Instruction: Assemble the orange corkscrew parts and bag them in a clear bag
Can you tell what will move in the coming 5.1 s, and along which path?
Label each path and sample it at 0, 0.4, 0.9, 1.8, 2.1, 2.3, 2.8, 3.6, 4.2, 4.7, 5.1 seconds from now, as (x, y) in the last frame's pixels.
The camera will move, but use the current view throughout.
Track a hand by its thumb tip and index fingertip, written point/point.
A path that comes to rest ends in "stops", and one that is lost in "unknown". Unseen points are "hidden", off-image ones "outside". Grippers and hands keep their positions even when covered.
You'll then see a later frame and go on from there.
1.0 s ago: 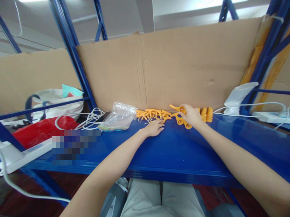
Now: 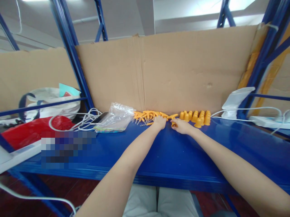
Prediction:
orange T-handle with metal spiral: hidden (157, 116) (154, 122) (158, 127) (159, 126) (161, 126) (155, 122) (154, 123) (156, 122) stops
orange corkscrew sleeve: (187, 116) (187, 116) (187, 116) (187, 116) (186, 115) (186, 115) (185, 110) (171, 120) (170, 120) (168, 121) (168, 121)
left hand: (164, 123)/(166, 121) (162, 118)/(163, 120) (154, 124)/(158, 124) (156, 128)/(159, 127) (157, 127)/(160, 127) (158, 127)/(161, 127) (156, 121)/(157, 122) (152, 123)/(154, 121) (154, 123)/(156, 122) stops
right hand: (173, 126)/(169, 121) (171, 127)/(168, 121) (170, 122)/(169, 121) (182, 117)/(181, 116) (182, 118)/(181, 116) (182, 118)/(181, 117) (180, 112)/(181, 108) (174, 123)/(173, 119) (173, 123)/(172, 119) (171, 123)/(169, 120) (170, 123)/(166, 120)

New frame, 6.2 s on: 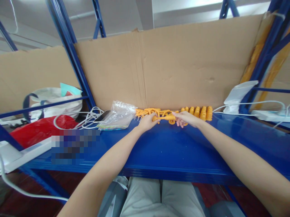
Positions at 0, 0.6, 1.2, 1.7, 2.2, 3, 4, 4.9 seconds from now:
orange T-handle with metal spiral: (159, 118) (159, 118) (159, 118) (158, 118) (159, 117) (160, 116) (173, 112) (171, 112)
left hand: (158, 120)/(157, 118) (158, 119)/(157, 117) (158, 120)/(157, 117) (158, 119)/(157, 118) (158, 119)/(157, 117) (159, 118)/(157, 115) (158, 120)/(159, 122) (163, 118)/(167, 117)
right hand: (170, 112)/(174, 122) (171, 118)/(174, 119) (171, 112)/(173, 123) (169, 113)/(174, 123) (170, 117)/(170, 116) (170, 114)/(170, 116) (176, 119)/(173, 114) (184, 110)/(180, 110)

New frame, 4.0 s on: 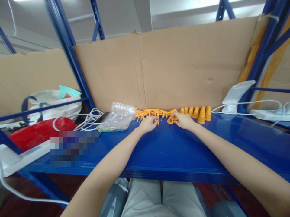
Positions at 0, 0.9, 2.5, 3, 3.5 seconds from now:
orange T-handle with metal spiral: hidden hidden (159, 108) (152, 101) (157, 109)
left hand: (158, 120)/(159, 122) (162, 119)/(167, 118) (158, 107)/(160, 107) (147, 97)/(148, 95) (155, 106)/(158, 102)
right hand: (175, 120)/(172, 115) (183, 110)/(179, 111) (179, 122)/(173, 116) (178, 122)/(172, 117) (176, 117)/(173, 116)

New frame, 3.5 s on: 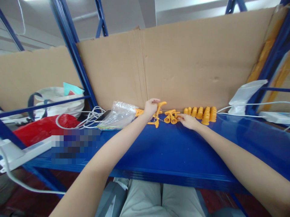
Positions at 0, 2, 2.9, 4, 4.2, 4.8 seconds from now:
orange T-handle with metal spiral: (159, 108) (166, 131) (165, 130) (159, 118) stops
orange corkscrew sleeve: hidden hidden (191, 115) (176, 117) stops
left hand: (157, 106)/(160, 102) (163, 123)/(169, 124) (160, 127)/(163, 128) (156, 119)/(158, 116) stops

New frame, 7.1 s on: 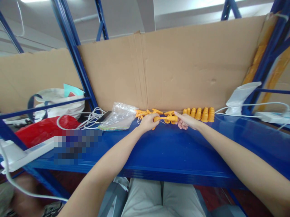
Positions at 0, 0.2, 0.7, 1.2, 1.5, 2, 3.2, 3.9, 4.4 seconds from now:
left hand: (157, 120)/(160, 118) (157, 120)/(160, 119) (158, 121)/(160, 119) (157, 121)/(160, 119) (158, 121)/(160, 119) (161, 120)/(160, 117) (160, 119)/(159, 117) (161, 119)/(160, 117) (164, 120)/(161, 119)
right hand: (173, 110)/(176, 123) (173, 111)/(174, 123) (172, 112)/(175, 122) (171, 120)/(174, 121) (172, 118)/(175, 123) (170, 116)/(174, 121) (171, 115)/(173, 119) (172, 117)/(173, 119) (173, 113)/(173, 118)

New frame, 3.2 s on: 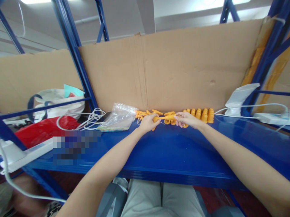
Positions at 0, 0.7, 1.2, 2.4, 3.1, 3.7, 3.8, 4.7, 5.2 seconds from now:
orange T-handle with metal spiral: (159, 119) (160, 119) (160, 119) (161, 120) (162, 118) (162, 120) (162, 120) (173, 107) (174, 113)
orange corkscrew sleeve: (170, 118) (171, 118) (171, 119) (172, 118) (172, 117) (172, 119) (172, 120) (182, 110) (178, 118)
left hand: (159, 119)/(159, 118) (160, 120)/(160, 118) (163, 121)/(161, 120) (166, 120)/(164, 121) (165, 119)/(163, 117) (165, 120)/(162, 118) (165, 120)/(163, 118) (163, 129)/(164, 126) (160, 125)/(161, 122)
right hand: (170, 116)/(173, 119) (171, 118)/(173, 120) (172, 114)/(172, 119) (174, 112)/(176, 120) (176, 112)/(176, 119) (175, 115)/(175, 121) (173, 115)/(174, 121) (181, 112)/(180, 107) (178, 119)/(175, 114)

